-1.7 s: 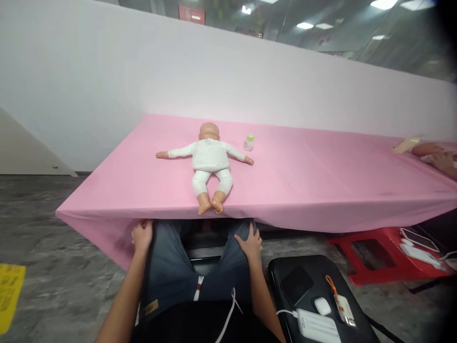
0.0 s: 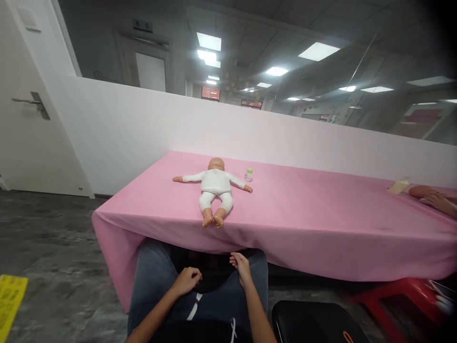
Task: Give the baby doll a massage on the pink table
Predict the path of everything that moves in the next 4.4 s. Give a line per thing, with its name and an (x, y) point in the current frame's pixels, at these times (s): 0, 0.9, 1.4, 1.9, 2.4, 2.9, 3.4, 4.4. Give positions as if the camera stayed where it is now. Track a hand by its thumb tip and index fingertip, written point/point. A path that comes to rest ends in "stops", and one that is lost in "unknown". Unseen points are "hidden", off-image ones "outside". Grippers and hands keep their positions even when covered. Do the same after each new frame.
left hand: (201, 274)/(202, 280) (201, 245)/(198, 246) (205, 229)/(203, 226) (207, 230)/(205, 228) (207, 228)/(205, 229) (207, 229)/(205, 228) (206, 228)/(205, 228) (241, 159)/(242, 162)
right hand: (234, 252)/(231, 254) (232, 253)/(230, 255) (233, 252)/(230, 254) (234, 252)/(232, 253) (235, 251)/(232, 253) (234, 251)/(232, 253) (234, 250)/(232, 252) (259, 173)/(257, 171)

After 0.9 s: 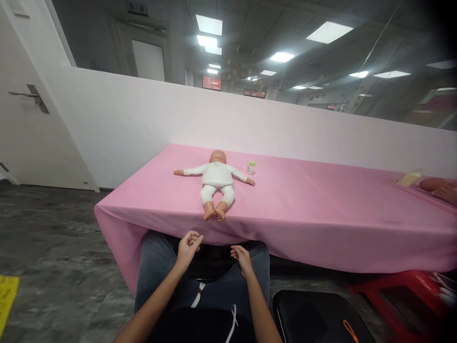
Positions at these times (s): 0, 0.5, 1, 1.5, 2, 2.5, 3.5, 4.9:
left hand: (203, 236)/(200, 238) (206, 221)/(204, 218) (208, 222)/(206, 220) (208, 220)/(206, 222) (208, 221)/(206, 221) (207, 220)/(206, 221) (243, 150)/(244, 154) (227, 147)/(236, 150)
right hand: (233, 245)/(231, 246) (234, 243)/(232, 245) (236, 243)/(233, 244) (236, 242)/(233, 244) (236, 242)/(234, 244) (236, 241)/(233, 244) (262, 165)/(259, 163) (230, 157)/(229, 148)

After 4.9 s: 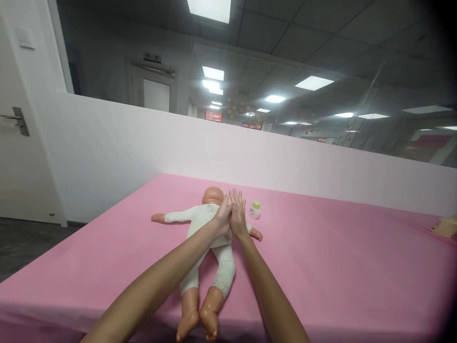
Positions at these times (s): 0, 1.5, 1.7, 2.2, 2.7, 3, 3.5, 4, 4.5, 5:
left hand: (228, 189)/(239, 191) (208, 220)/(212, 218) (208, 220)/(212, 216) (209, 221)/(208, 221) (208, 221)/(208, 209) (209, 221)/(209, 213) (206, 221)/(210, 219) (207, 222)/(208, 224) (208, 221)/(207, 221) (208, 221)/(208, 218)
right hand: (232, 203)/(231, 189) (216, 221)/(217, 221) (216, 221)/(216, 218) (216, 221)/(217, 223) (215, 222)/(215, 216) (215, 222)/(214, 214) (217, 224)/(215, 221) (217, 223)/(215, 223) stops

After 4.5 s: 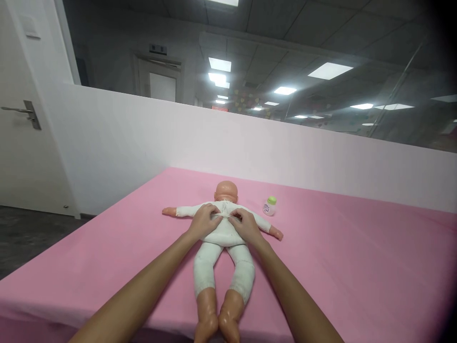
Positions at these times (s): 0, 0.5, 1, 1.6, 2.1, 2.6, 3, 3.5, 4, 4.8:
left hand: (220, 216)/(220, 216) (221, 216)/(220, 213) (221, 214)/(224, 214) (220, 213)/(222, 214) (218, 211)/(219, 214) (218, 210)/(219, 213) (219, 215)/(222, 209) (222, 217)/(221, 209) (222, 217)/(220, 208) (218, 218)/(225, 205)
right hand: (231, 217)/(230, 219) (232, 217)/(232, 219) (233, 217)/(232, 218) (234, 215)/(233, 218) (234, 215)/(233, 218) (234, 213)/(233, 217) (228, 217)/(226, 210) (230, 219)/(229, 216) (229, 218)/(228, 208) (229, 218)/(226, 211)

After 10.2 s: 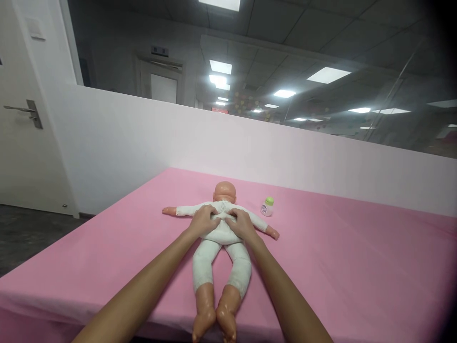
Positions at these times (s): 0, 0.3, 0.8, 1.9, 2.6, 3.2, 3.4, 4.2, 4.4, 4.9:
left hand: (218, 219)/(218, 216) (219, 218)/(220, 213) (219, 217)/(219, 214) (214, 214)/(218, 211) (218, 214)/(218, 211) (216, 215)/(216, 213) (215, 215)/(216, 213) (217, 215)/(217, 212) (217, 214)/(217, 213) (217, 215)/(218, 204)
right hand: (229, 219)/(226, 218) (229, 218)/(228, 212) (228, 218)/(227, 217) (229, 218)/(227, 212) (229, 218)/(228, 209) (229, 218)/(227, 212) (229, 218)/(227, 211) (230, 217)/(228, 213) (230, 217)/(228, 216) (230, 217)/(228, 208)

